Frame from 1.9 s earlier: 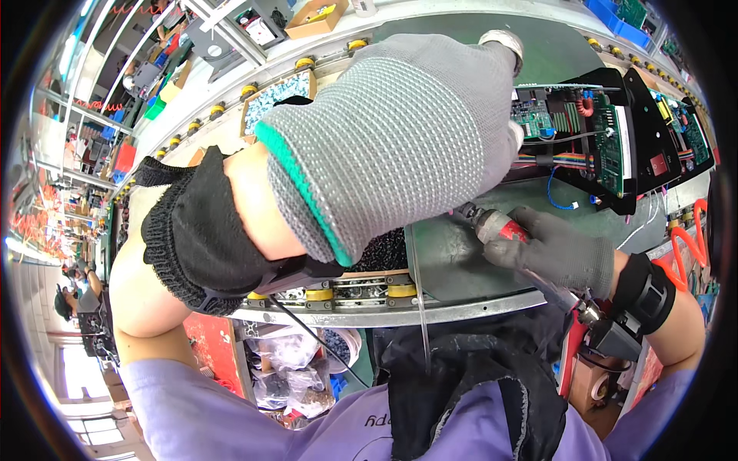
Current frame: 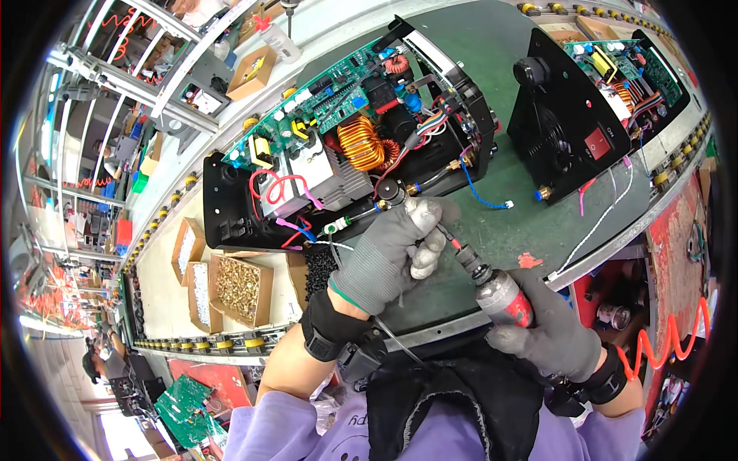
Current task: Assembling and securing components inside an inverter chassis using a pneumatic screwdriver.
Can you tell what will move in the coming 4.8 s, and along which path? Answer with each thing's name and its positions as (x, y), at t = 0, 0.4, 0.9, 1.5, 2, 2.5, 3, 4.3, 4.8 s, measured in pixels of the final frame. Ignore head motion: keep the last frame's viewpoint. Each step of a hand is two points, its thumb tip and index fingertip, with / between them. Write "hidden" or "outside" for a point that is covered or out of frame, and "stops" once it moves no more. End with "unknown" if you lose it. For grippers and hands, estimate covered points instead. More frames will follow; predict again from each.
open black inverter chassis with copper coil: (352, 141) (352, 141) (352, 141) (358, 142) (364, 155) (361, 159) (363, 164) (341, 149) (341, 149)
red and silver pneumatic screwdriver: (510, 309) (517, 278) (498, 249) (490, 235) (488, 228) (480, 219) (489, 219) (501, 230) (517, 211)
left hand: (423, 204)/(449, 215) (366, 142)/(396, 140) (400, 5)/(386, 30) (407, 73)/(389, 81) (414, 102)/(422, 111) (425, 102)/(434, 114) (427, 110)/(437, 113) outside (262, 335)/(290, 263)
right hand: (489, 341)/(496, 288) (500, 287)/(503, 252) (484, 223)/(480, 232) (479, 224)/(478, 226) (478, 223)/(480, 225) (465, 210)/(471, 216) (463, 212)/(483, 208) (485, 199)/(493, 219) (461, 197)/(508, 207)

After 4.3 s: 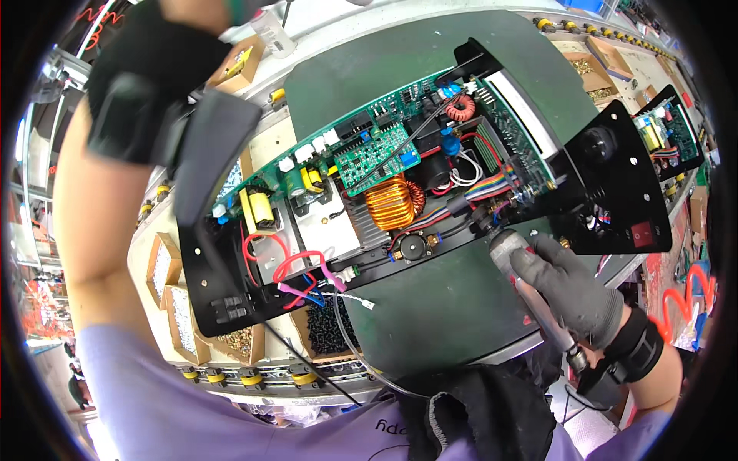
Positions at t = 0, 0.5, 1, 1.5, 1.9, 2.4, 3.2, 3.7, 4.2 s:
red and silver pneumatic screwdriver: (528, 282) (548, 267) (559, 278) (556, 346) (547, 341) (538, 333) (536, 338) (519, 299) (509, 286)
left hand: outside outside/(372, 408) (446, 287)/(473, 263) (462, 247)/(487, 241) (457, 231)/(481, 220) (458, 224)/(479, 212) (470, 223)/(495, 215) outside/(421, 30) (440, 98)/(413, 111)
right hand: (518, 254)/(516, 266) (497, 252)/(535, 258) (535, 273)/(554, 267) (545, 343)/(542, 339) (544, 343)/(530, 332) (532, 336)/(519, 316) (542, 326)/(521, 305) (519, 286)/(503, 288) (497, 287)/(496, 272)

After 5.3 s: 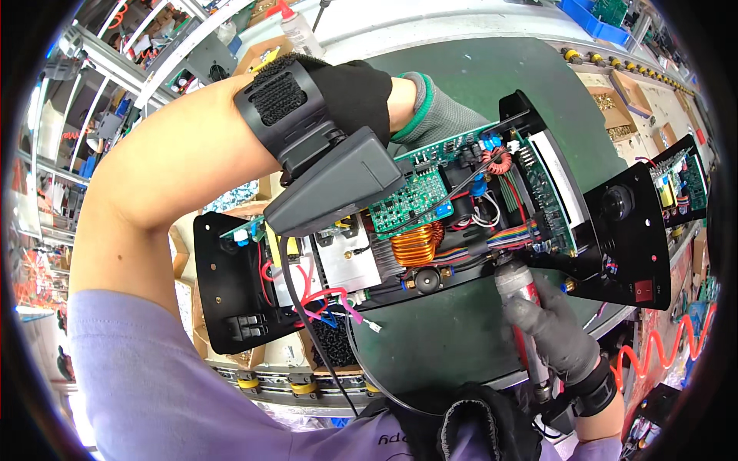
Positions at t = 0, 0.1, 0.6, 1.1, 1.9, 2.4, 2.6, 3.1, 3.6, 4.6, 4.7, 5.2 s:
open black inverter chassis with copper coil: (406, 235) (405, 236) (405, 236) (400, 231) (411, 291) (417, 288) (406, 249) (393, 230) stops
red and silver pneumatic screwdriver: (522, 311) (524, 310) (523, 310) (525, 322) (517, 353) (514, 350) (515, 349) (539, 342) (548, 334) (551, 387) (552, 388) (559, 370)
left hand: (442, 149)/(429, 152) (441, 148)/(429, 152) (458, 160)/(449, 161) (459, 142)/(455, 141) (472, 258)/(445, 192) (454, 277)/(469, 189) (443, 222)/(430, 150) (513, 295)/(508, 77) (444, 321)/(451, 297) (472, 292)/(491, 298) (477, 289)/(490, 294) (481, 325)/(473, 296)
right hand: (507, 306)/(505, 295) (507, 302)/(505, 294) (506, 301)/(503, 291) (515, 318)/(510, 306) (520, 322)/(504, 340) (517, 321)/(501, 332) (519, 325)/(502, 330) (526, 325)/(521, 323) (530, 340)/(524, 312) (547, 386)/(540, 380) (548, 386)/(539, 379) (564, 360)/(542, 350)

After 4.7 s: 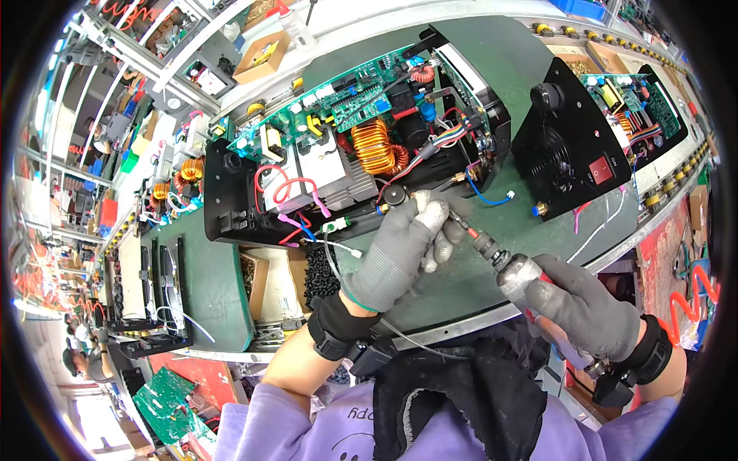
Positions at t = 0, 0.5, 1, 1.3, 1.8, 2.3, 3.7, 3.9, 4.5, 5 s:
open black inverter chassis with copper coil: (360, 145) (360, 145) (360, 145) (376, 158) (385, 165) (385, 167) (375, 167) (374, 167) (372, 168) (362, 148)
red and silver pneumatic screwdriver: (536, 297) (541, 281) (501, 251) (496, 245) (495, 238) (504, 239) (492, 226) (495, 230) (488, 227) (513, 255)
left hand: (438, 193)/(458, 209) (404, 151)/(428, 186) (402, 53)/(393, 74) (435, 80)/(414, 98) (438, 86)/(417, 102) (444, 88)/(424, 103) (431, 87)/(412, 103) (430, 87)/(411, 103) (425, 87)/(406, 102) (388, 10)/(402, 48)
right hand: (528, 288)/(522, 292) (541, 260)/(521, 265) (485, 258)/(485, 237) (479, 245)/(484, 231) (481, 228)/(483, 226) (481, 238)/(490, 214) (470, 206)/(471, 217) (468, 215)/(475, 214) (466, 210)/(470, 222) (507, 228)/(497, 235)

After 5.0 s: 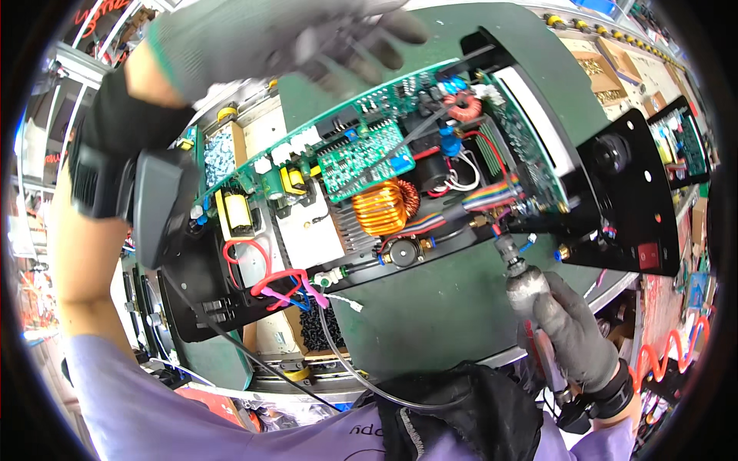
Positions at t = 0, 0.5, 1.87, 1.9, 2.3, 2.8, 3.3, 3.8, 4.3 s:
open black inverter chassis with copper coil: (367, 202) (377, 227) (371, 190) (371, 193) (354, 206) (347, 215) (347, 215) (349, 180) (340, 159)
red and silver pneumatic screwdriver: (535, 313) (496, 304) (508, 277) stops
long metal tweezers: hidden hidden hidden hidden hidden hidden (534, 375) (496, 248) (495, 235)
left hand: outside/(419, 48) (401, 153)/(414, 107) (328, 125)/(303, 123) (337, 122)/(314, 117) (377, 108)/(345, 75) (562, 381)/(579, 352) (472, 368)/(480, 344) (348, 155)/(279, 73) (322, 132)/(266, 63)
right hand: (538, 297)/(518, 286) (471, 285)/(475, 276) (630, 191)/(632, 188) (626, 188)/(628, 188) (626, 171)/(624, 168) unknown

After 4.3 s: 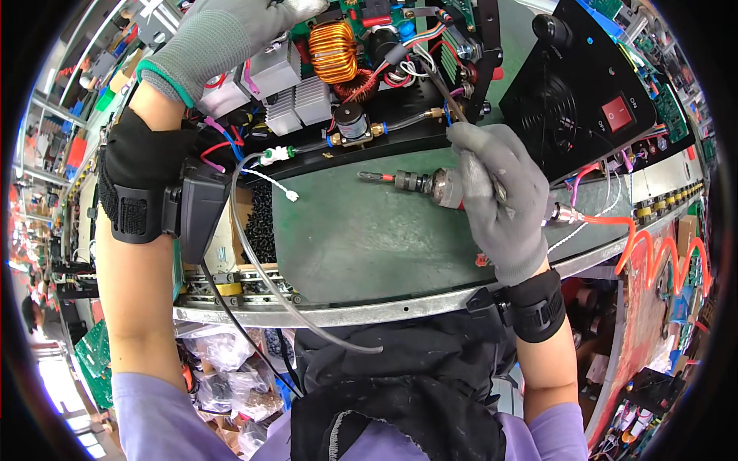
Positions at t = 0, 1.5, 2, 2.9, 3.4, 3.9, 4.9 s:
open black inverter chassis with copper coil: (323, 63) (331, 66) (332, 53) (338, 48) (337, 47) (334, 45) (272, 54)
long metal tweezers: (452, 106) (443, 103) (434, 81) (438, 50) (441, 53) (444, 76) (284, 244)
left hand: (313, 1)/outside (317, 18)/outside outside outside outside outside (213, 157)/(217, 111)
right hand: (469, 162)/(456, 132) (450, 171)/(444, 120) (452, 131)/(454, 108) (483, 67)/(483, 69) (488, 68)/(483, 69) (480, 125)/(473, 102) (300, 275)/(287, 225)

